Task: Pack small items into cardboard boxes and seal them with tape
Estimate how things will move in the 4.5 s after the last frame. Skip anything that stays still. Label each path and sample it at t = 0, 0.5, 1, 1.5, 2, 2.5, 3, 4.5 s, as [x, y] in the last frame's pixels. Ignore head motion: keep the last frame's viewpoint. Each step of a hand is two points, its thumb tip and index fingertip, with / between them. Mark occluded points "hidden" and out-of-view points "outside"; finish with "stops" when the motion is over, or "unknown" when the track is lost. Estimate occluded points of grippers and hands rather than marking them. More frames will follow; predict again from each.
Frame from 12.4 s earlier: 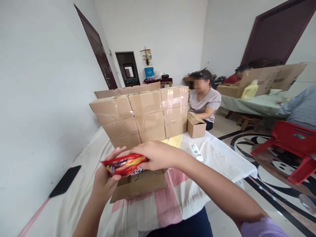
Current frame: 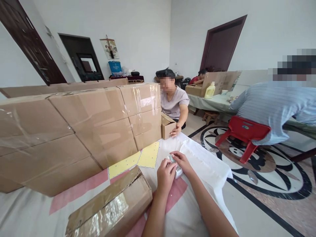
left hand: [174, 165]/[177, 165] [178, 169]/[181, 171] [182, 174]/[185, 177] [174, 176]/[174, 177] [178, 178]/[177, 162] [178, 173]/[174, 160] [178, 173]/[174, 160] [176, 175]/[180, 169]
right hand: [172, 155]/[170, 155] [175, 154]/[171, 155] [175, 154]/[171, 155] [181, 154]/[179, 157] [178, 171]/[183, 179] [177, 171]/[178, 178] [177, 171]/[176, 177] [178, 175]/[180, 182]

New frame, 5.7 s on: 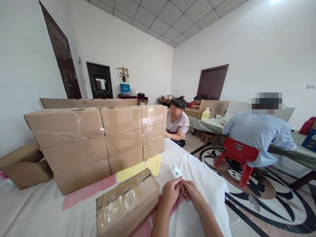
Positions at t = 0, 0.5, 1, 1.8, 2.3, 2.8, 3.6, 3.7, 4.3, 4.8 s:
small taped cardboard box: [128, 204] [128, 204] [128, 204] [128, 204] [128, 204] [128, 204] [128, 204] [128, 204] [131, 212] [133, 213]
strip of clear tape: hidden hidden hidden hidden hidden hidden outside [144, 235] [138, 186] [144, 183]
left hand: [178, 184]/[182, 178] [176, 183]/[181, 177] [176, 184]/[181, 178] [177, 184]/[181, 178] [177, 184]/[180, 178] [177, 188]/[179, 179] outside outside [139, 188]/[133, 192] [147, 185]/[139, 188]
right hand: [180, 180]/[181, 188] [180, 178]/[180, 187] [180, 178]/[179, 188] [180, 179]/[180, 188] [180, 180]/[180, 188] [179, 181]/[180, 194] outside [159, 213]/[154, 222] [145, 190]/[139, 186] [152, 186]/[146, 175]

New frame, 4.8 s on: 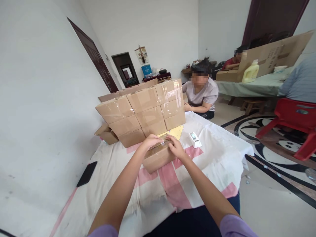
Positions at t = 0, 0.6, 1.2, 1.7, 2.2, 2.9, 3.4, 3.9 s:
small taped cardboard box: [159, 155] [160, 155] [159, 155] [159, 152] [158, 152] [156, 150] [157, 151] [220, 118]
left hand: [165, 141]/[161, 143] [165, 143]/[161, 145] [163, 143]/[160, 143] [164, 142]/[159, 134] [158, 142]/[160, 138] [161, 144]/[161, 147] [165, 152]/[164, 148] [157, 162]/[162, 162]
right hand: [170, 143]/[165, 136] [170, 143]/[165, 140] [170, 144]/[166, 140] [170, 143]/[165, 140] [168, 152]/[167, 133] [168, 152]/[168, 134] [169, 155]/[170, 134] [212, 129]/[237, 119]

